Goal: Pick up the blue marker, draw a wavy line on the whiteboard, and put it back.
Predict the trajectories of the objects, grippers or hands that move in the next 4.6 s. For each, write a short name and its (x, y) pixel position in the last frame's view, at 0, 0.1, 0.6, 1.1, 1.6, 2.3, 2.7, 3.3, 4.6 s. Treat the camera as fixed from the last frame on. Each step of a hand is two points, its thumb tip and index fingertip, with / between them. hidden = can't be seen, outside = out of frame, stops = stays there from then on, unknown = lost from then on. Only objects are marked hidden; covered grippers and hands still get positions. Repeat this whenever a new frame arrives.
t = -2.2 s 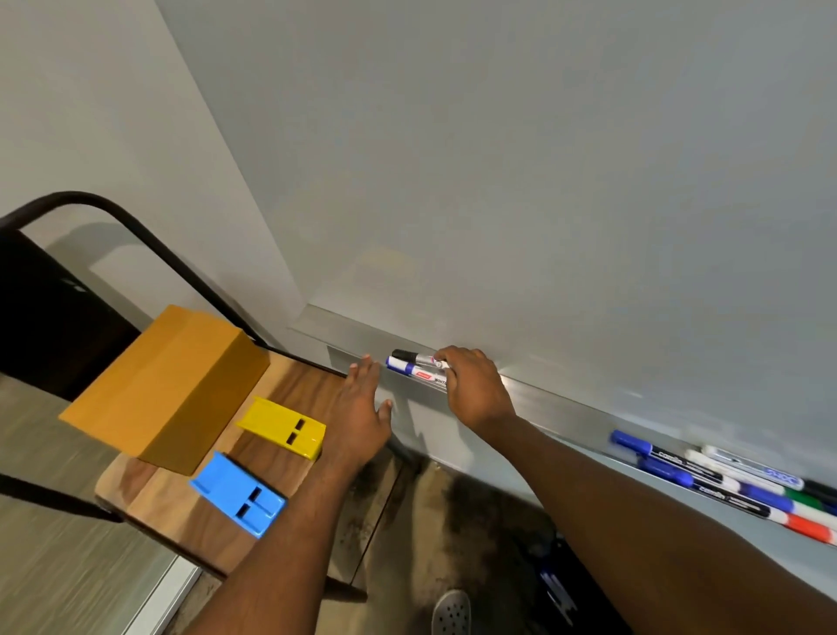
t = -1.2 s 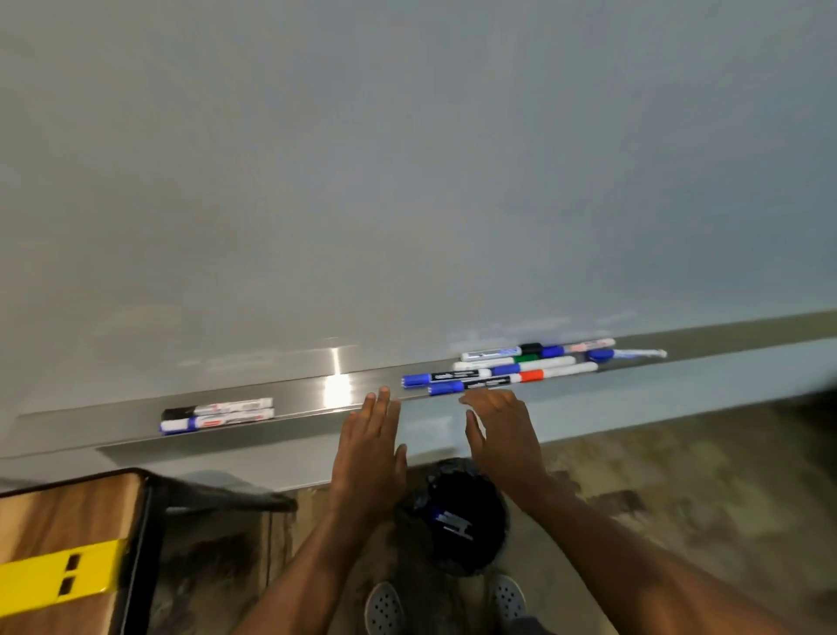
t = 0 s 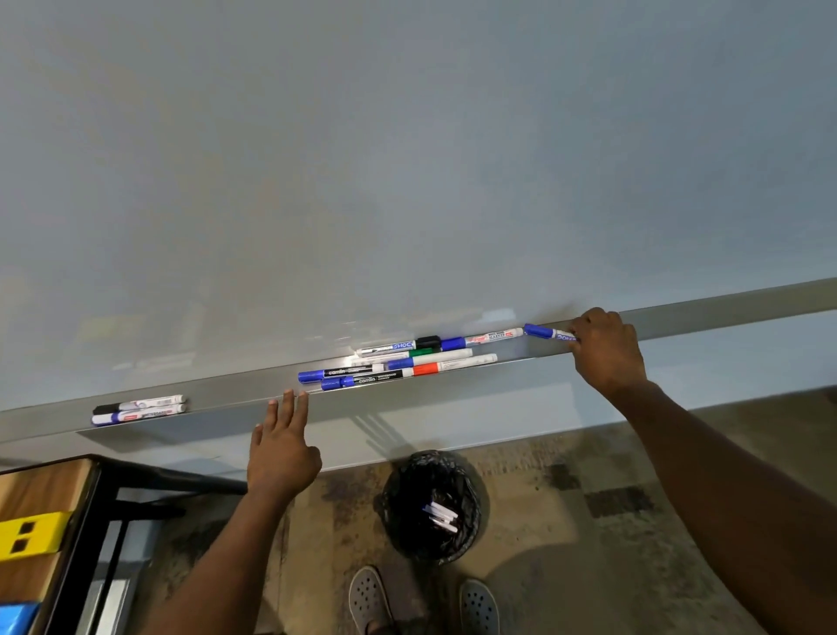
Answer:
blue marker with white barrel: (557, 335) (563, 324) (421, 381) (399, 376) outside hidden hidden outside (385, 342)
blue marker cap: (538, 331) (546, 313) (403, 365) (202, 317) outside hidden hidden hidden (288, 334)
left hand: (310, 442)/(298, 389) (336, 434)/(318, 388) (389, 353)/(409, 348) (185, 290)/(205, 295) outside unknown
right hand: (574, 342)/(576, 329) (572, 335)/(577, 332) (432, 387)/(429, 386) (402, 375)/(409, 384) outside unknown

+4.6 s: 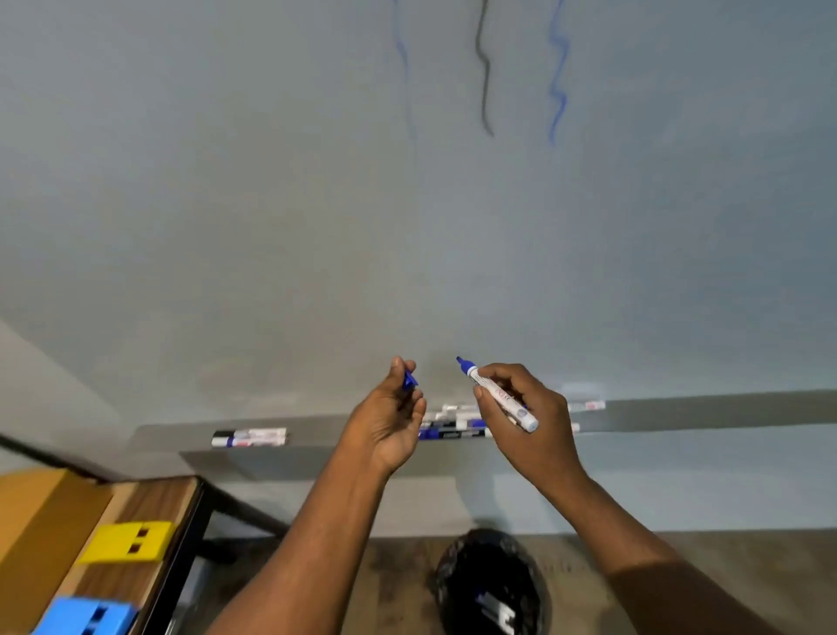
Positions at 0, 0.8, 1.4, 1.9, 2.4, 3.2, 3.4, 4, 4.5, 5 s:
blue marker with white barrel: (498, 394) (416, 478) (321, 454) (251, 425) (235, 427) (246, 428) stops
blue marker with black label: (422, 428) (422, 428) (422, 428) (422, 428) (422, 428) (422, 428) (418, 424) (392, 419) (399, 399) (437, 415)
blue marker cap: (409, 381) (386, 460) (293, 446) (237, 425) (219, 428) stops
blue marker cap: (398, 428) (398, 428) (398, 428) (398, 428) (398, 428) (398, 428) (394, 425) (365, 418) (404, 355) (416, 372)
left hand: (407, 358)/(421, 368) (377, 445)/(381, 454) (268, 435)/(272, 436) (205, 476)/(183, 448) (198, 489)/(185, 449) (347, 477)/(338, 431) (349, 475)/(340, 431) (350, 471)/(342, 432) (355, 403)/(361, 390) (408, 354)/(432, 362)
right hand: (479, 392)/(479, 377) (394, 486)/(394, 466) (324, 460)/(320, 451) (254, 441)/(259, 419) (253, 440)/(267, 431) (407, 432)/(406, 420) (410, 428)/(407, 417) (376, 431)/(373, 416) (396, 365)/(395, 368) (422, 361)/(400, 401)

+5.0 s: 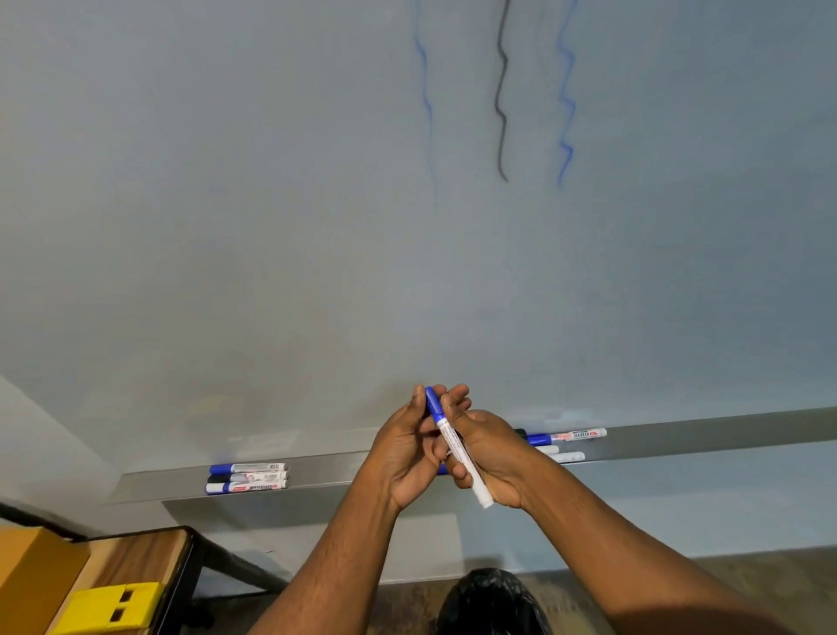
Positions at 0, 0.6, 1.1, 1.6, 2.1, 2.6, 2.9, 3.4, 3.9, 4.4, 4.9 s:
blue marker with black label: (459, 446) (471, 384) (461, 400) (491, 235) outside hidden outside outside (697, 74) (653, 262) (601, 455)
blue marker cap: (434, 403) (455, 359) (336, 306) (285, 60) outside outside outside outside outside (382, 129) (459, 465)
left hand: (425, 386)/(450, 393) (444, 344)/(461, 354) (322, 282)/(340, 286) (292, 30)/(304, 79) outside outside outside outside outside (403, 116)/(366, 69) (476, 466)/(481, 484)
right hand: (442, 392)/(420, 433) (459, 361)/(462, 396) (461, 385)/(457, 425) (490, 215)/(477, 212) outside outside outside outside (714, 38)/(703, 34) (668, 248)/(667, 238) (611, 458)/(618, 450)

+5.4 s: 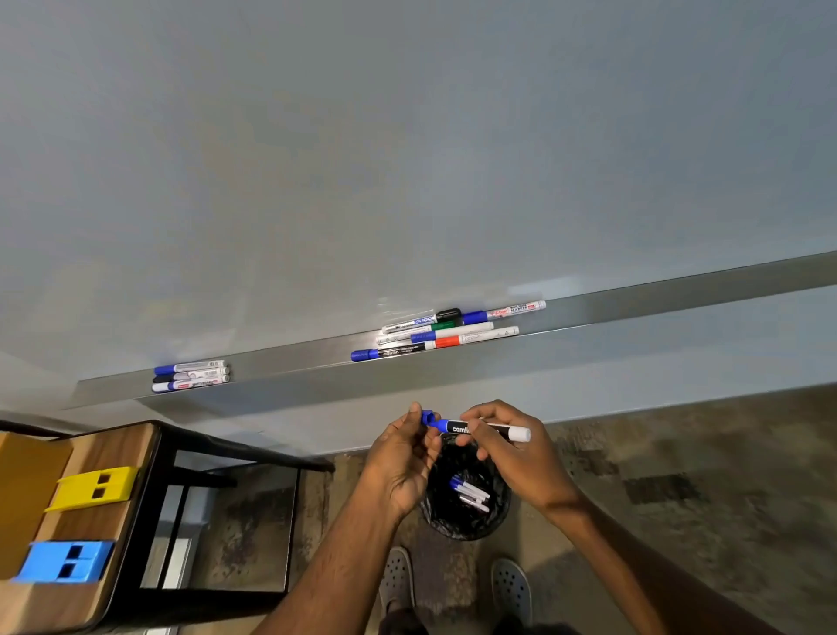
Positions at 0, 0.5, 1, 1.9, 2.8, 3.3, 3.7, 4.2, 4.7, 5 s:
blue marker with black label: (481, 429) (477, 431) (476, 435) (464, 488) stops
blue marker with black label: (394, 350) (394, 350) (394, 350) (394, 350) (371, 356) (372, 355) (371, 346) (360, 302) (427, 53) outside
blue marker cap: (365, 355) (365, 355) (365, 355) (365, 355) (341, 359) (341, 360) (303, 363) (297, 331) (286, 79) outside
left hand: (422, 408)/(430, 418) (430, 406)/(439, 415) (411, 414)/(404, 421) (332, 401)/(316, 358) (321, 404)/(314, 356) (332, 360)/(332, 341) (299, 366)/(299, 358) (298, 336)/(299, 323) (313, 72)/(304, 45) outside
right hand: (472, 424)/(463, 424) (462, 417)/(458, 418) (461, 418)/(459, 425) (443, 420)/(439, 426) (365, 366)/(362, 347) (362, 364)/(357, 339) (354, 347)/(352, 336) (352, 300)/(355, 295) (426, 17)/outside outside

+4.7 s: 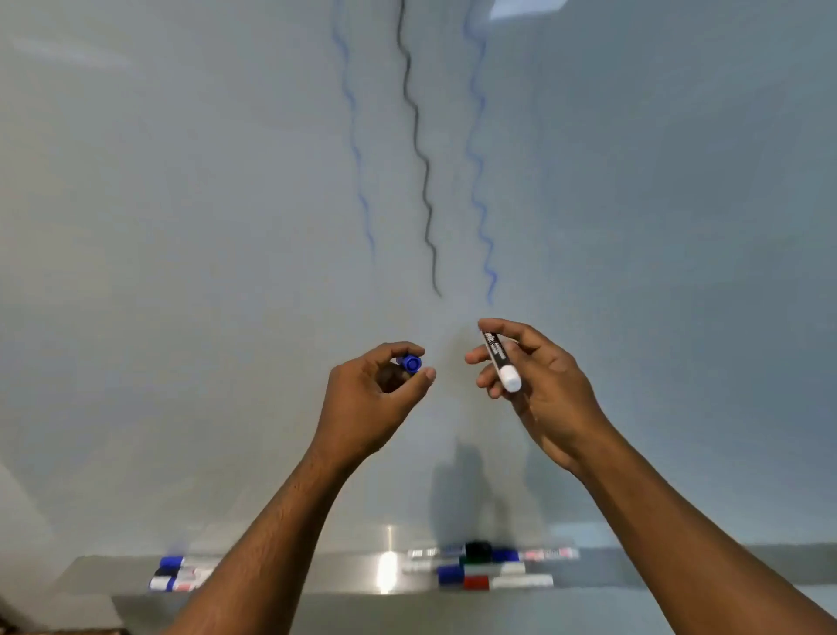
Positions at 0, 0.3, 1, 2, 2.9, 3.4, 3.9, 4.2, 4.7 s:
blue marker with black label: (500, 359) (597, 194) outside (581, 239) (510, 473) (444, 537) (363, 569) (328, 575) (288, 577)
blue marker cap: (411, 363) (401, 180) outside (329, 104) (370, 427) (379, 510) (325, 557) (291, 568) (258, 570)
left hand: (427, 360)/(423, 344) (420, 192)/(412, 166) outside (345, 107)/(341, 92) (379, 419)/(386, 419) (371, 497)/(382, 503) (318, 540)/(316, 550) (277, 557)/(276, 563) (239, 591)/(234, 581)
right hand: (502, 343)/(483, 324) (562, 171)/(543, 181) outside (573, 230)/(571, 219) (494, 467)/(495, 442) (419, 538)/(425, 524) (339, 566)/(343, 567) (303, 569)/(304, 576) (306, 581)/(297, 575)

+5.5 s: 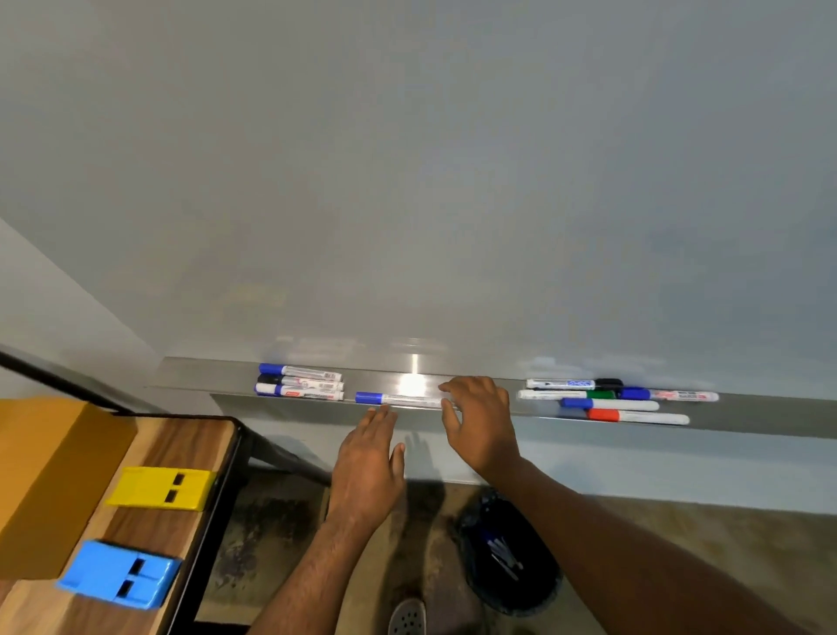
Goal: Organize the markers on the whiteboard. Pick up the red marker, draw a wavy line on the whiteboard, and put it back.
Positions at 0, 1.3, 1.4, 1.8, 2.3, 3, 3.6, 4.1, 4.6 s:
red marker with white barrel: (638, 416) (638, 416) (638, 416) (633, 419) (626, 419) (638, 423) (658, 462) (823, 254) hidden
red marker cap: (603, 414) hidden hidden (600, 417) (591, 416) (616, 399) (526, 363) (694, 230) hidden
left hand: (406, 438)/(392, 400) (635, 439)/(618, 395) (638, 441)/(622, 399) (610, 426)/(605, 409) (595, 420)/(596, 408) (624, 391)/(618, 388) (521, 352)/(535, 361) (732, 222)/(707, 224) unknown
right hand: (442, 403)/(441, 388) (699, 442)/(709, 413) (685, 453)/(695, 424) (659, 445)/(675, 430) (657, 423)/(667, 403) (653, 423)/(645, 407) (679, 466)/(674, 468) outside unknown

